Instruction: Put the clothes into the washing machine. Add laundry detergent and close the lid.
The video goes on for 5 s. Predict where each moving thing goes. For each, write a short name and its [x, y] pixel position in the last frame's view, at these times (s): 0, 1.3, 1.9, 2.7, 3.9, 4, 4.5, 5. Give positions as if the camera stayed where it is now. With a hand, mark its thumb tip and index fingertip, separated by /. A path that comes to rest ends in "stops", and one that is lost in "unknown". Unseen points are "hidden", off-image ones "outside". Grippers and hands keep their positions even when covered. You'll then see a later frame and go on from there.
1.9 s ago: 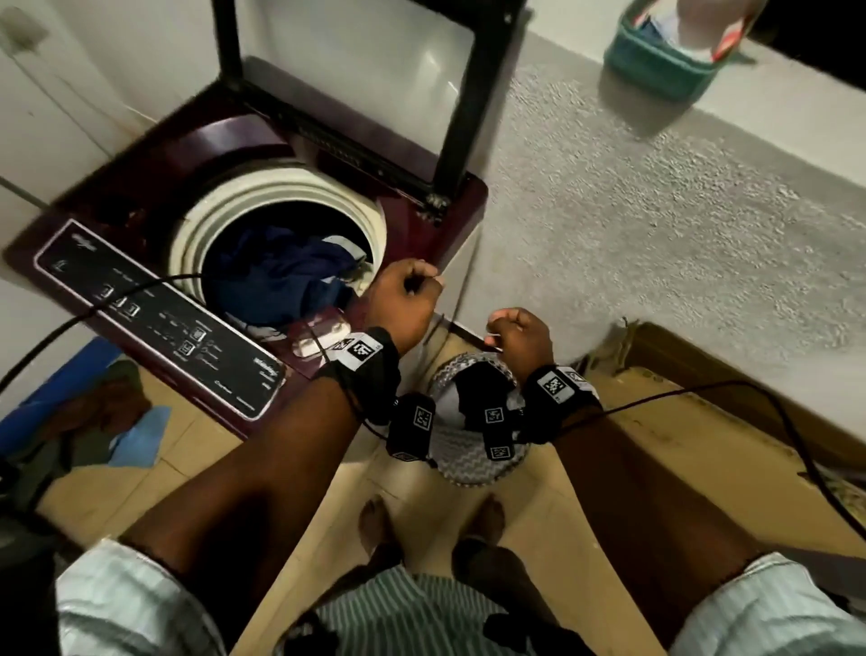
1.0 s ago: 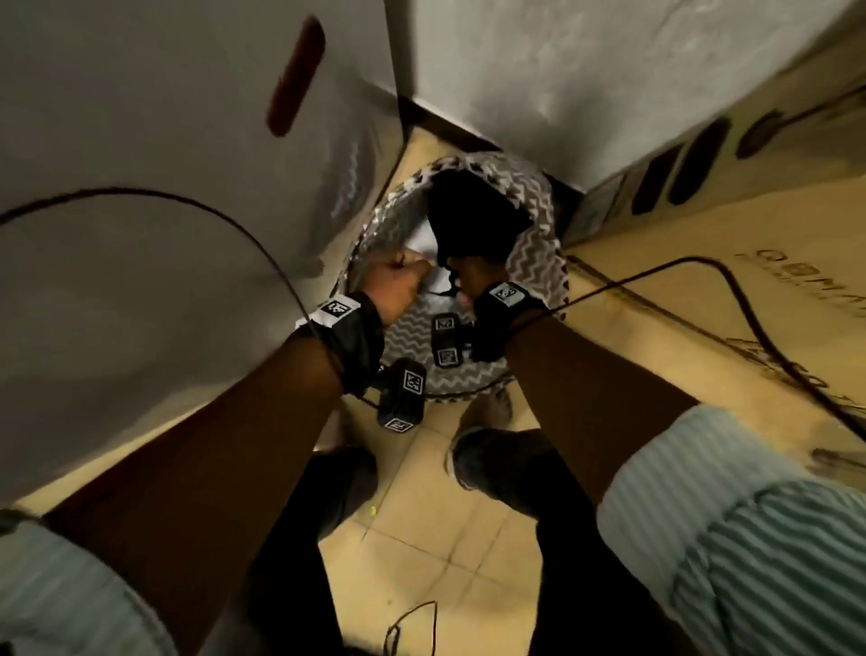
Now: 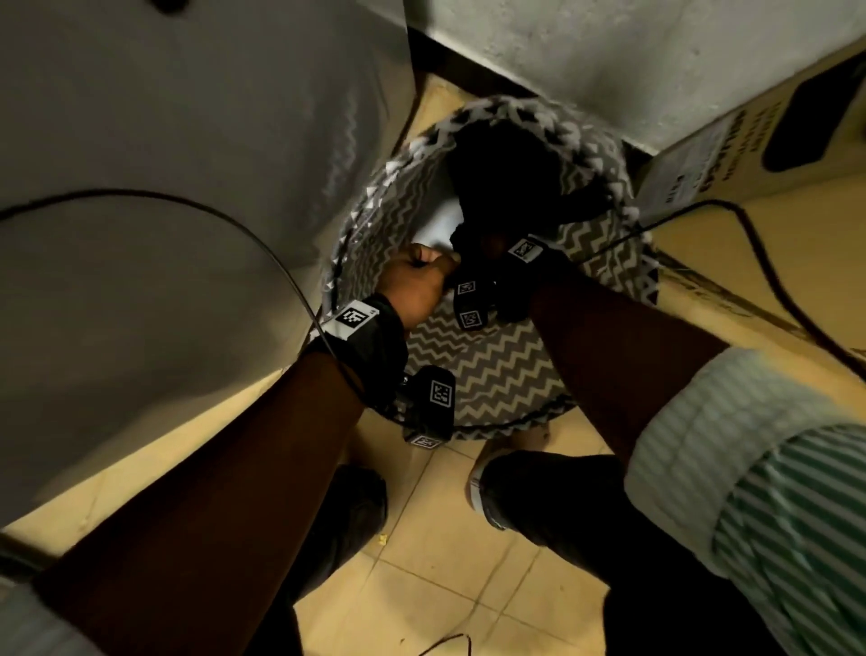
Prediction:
black garment: [506, 183] hidden hidden hidden outside stops

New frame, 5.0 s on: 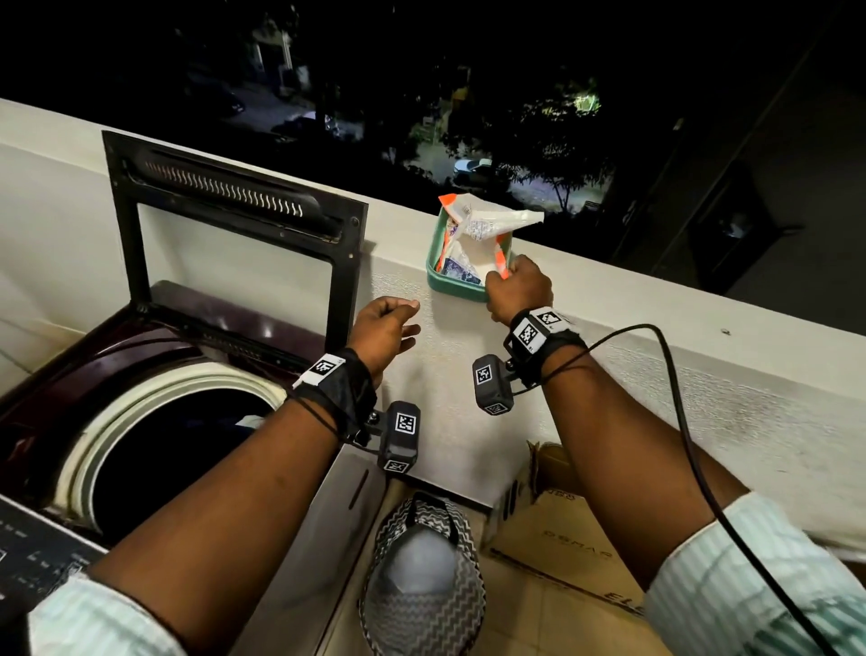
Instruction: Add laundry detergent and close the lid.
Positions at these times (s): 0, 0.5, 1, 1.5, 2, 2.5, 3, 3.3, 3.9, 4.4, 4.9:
green tub with detergent packet: [472, 250] [394, 318] [249, 426] [161, 484] [145, 483] [126, 467] [121, 478] [121, 484] [145, 476] [150, 476] [228, 452]
left hand: [416, 306]/[415, 307] [372, 319]/[397, 326] [193, 441]/[233, 439] [96, 512]/[142, 509] [66, 515]/[118, 517] [36, 494]/[92, 496] [37, 501]/[85, 500] [47, 506]/[90, 506] [76, 498]/[117, 497] [82, 499]/[124, 497] [181, 469]/[213, 467]
right hand: [491, 273]/[498, 277] [440, 348]/[446, 348] [275, 425]/[274, 424] [165, 552]/[161, 537] [122, 546]/[89, 583] [120, 504]/[132, 488] [197, 536]/[197, 531] [216, 545]/[205, 549] [211, 516]/[198, 512] [204, 505]/[211, 501] [231, 472]/[253, 470]

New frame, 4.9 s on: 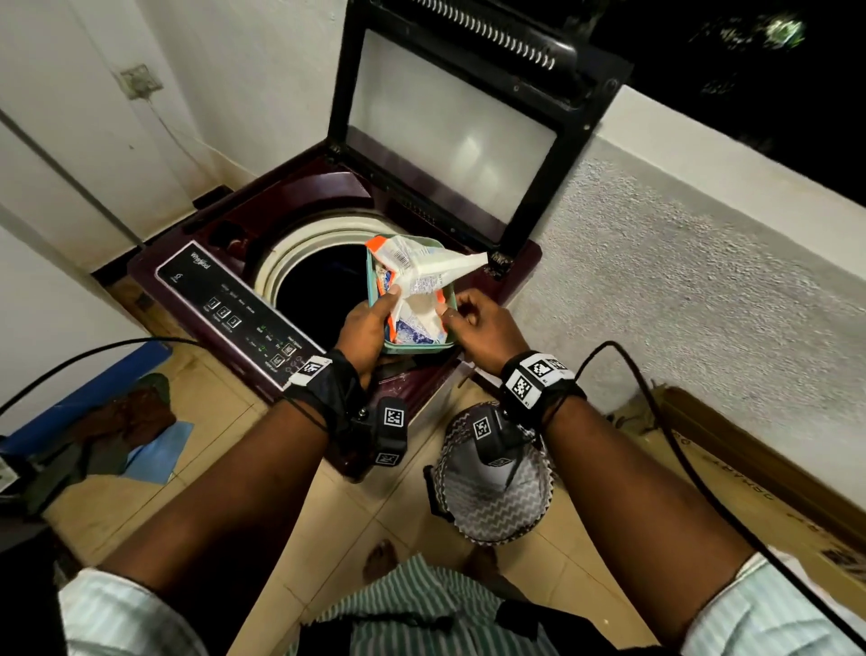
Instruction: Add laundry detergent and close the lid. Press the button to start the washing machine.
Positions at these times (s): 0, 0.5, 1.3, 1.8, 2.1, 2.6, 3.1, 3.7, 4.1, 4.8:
green tub with detergent packet: [413, 295] [557, 255] [723, 177] [735, 175] stops
washing machine lid with glass window: [456, 124] [456, 124] [456, 124] [456, 124] [456, 124] [462, 111] [443, 105] [348, 201] [356, 239] [369, 253]
left hand: [403, 289]/[413, 300] [583, 239]/[582, 257] [729, 194]/[715, 184] [716, 193]/[685, 192] [655, 178]/[635, 175] [463, 185]/[450, 182] [457, 136]/[451, 148] [308, 173]/[336, 233] [296, 277]/[297, 308] [320, 315]/[307, 324]
right hand: [442, 305]/[452, 312] [612, 285]/[618, 267] [805, 192]/[805, 192] [837, 182]/[842, 187] [685, 179]/[696, 173] [576, 112]/[626, 96] [563, 117]/[585, 106] [413, 301]/[411, 251] [357, 366]/[361, 319] [362, 355]/[371, 364]

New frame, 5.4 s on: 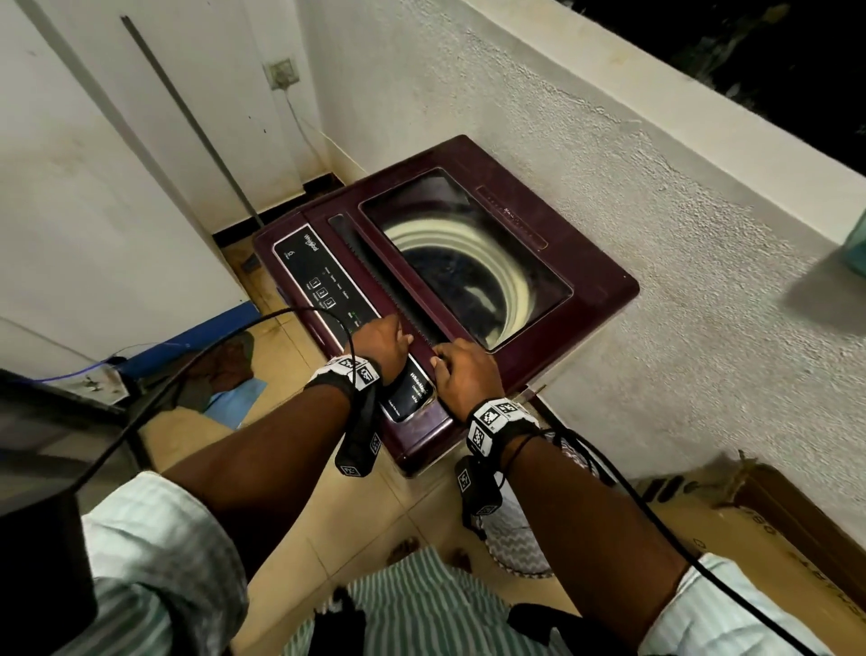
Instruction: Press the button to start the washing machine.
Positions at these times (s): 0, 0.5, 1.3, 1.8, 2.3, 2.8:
left hand: [409, 336]/[396, 341] [349, 357]/[343, 335] [293, 297]/[289, 250] [293, 297]/[289, 252] [290, 309]/[285, 258] [266, 353]/[254, 311]
right hand: [434, 361]/[434, 357] [384, 353]/[395, 322] [299, 315]/[309, 283] [294, 331]/[310, 284] [291, 349]/[308, 285] [295, 351]/[306, 293]

